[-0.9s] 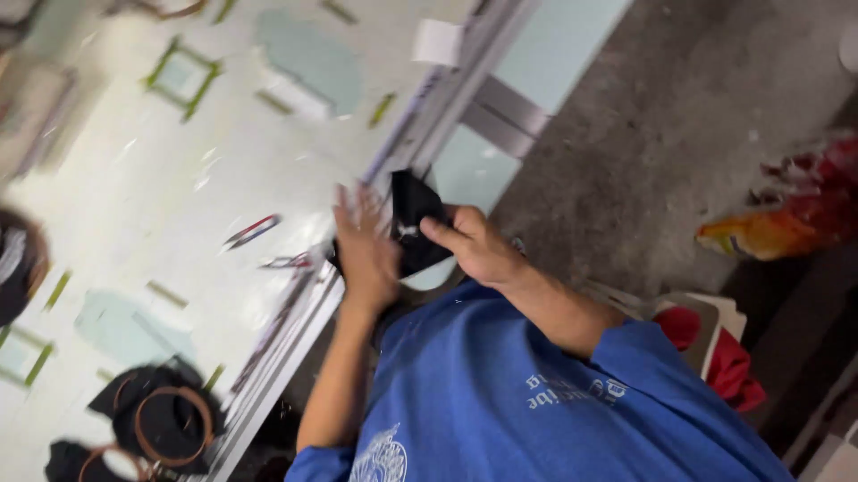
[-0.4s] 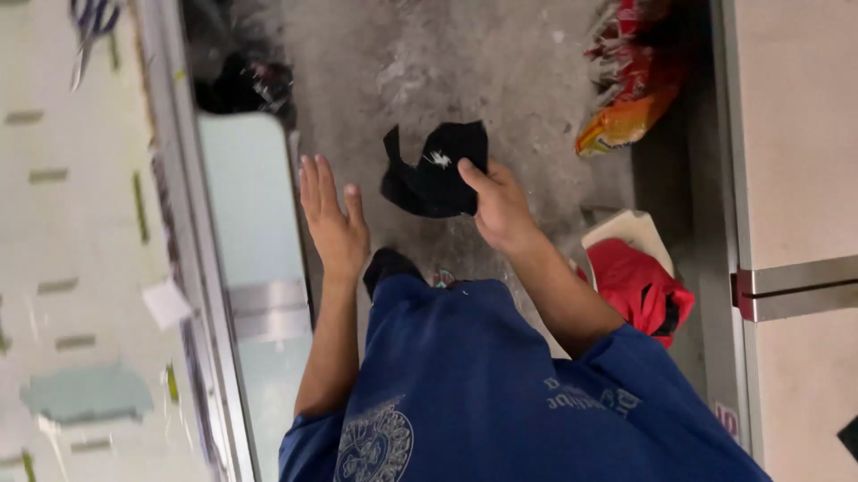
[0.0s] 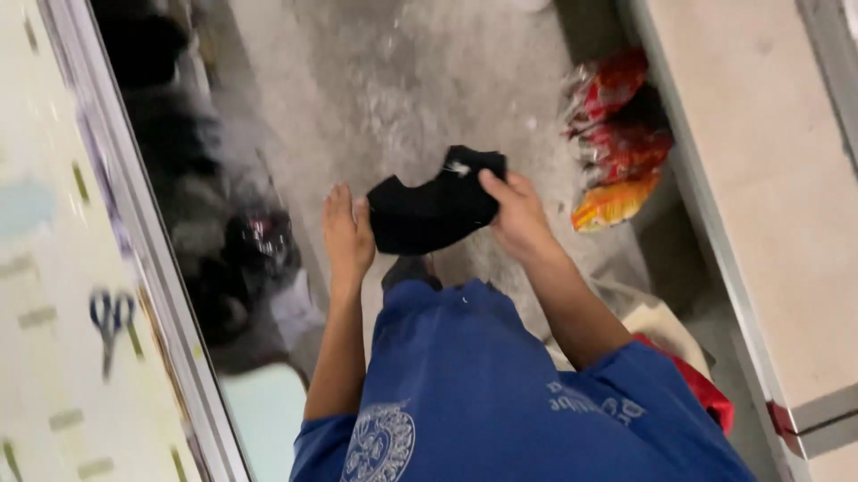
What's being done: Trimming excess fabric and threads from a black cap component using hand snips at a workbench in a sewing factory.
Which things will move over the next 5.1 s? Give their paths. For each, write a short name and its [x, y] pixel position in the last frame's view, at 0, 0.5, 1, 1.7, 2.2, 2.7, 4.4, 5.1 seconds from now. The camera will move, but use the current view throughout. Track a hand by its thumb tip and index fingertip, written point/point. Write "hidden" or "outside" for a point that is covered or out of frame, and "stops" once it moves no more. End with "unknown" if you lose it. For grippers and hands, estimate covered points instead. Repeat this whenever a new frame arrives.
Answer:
black fabric cap piece with white logo: [432, 209] outside outside outside outside outside outside outside
left hand: [369, 194]/[351, 179] outside outside outside outside outside outside outside
right hand: [484, 170]/[475, 175] outside outside outside outside outside outside outside

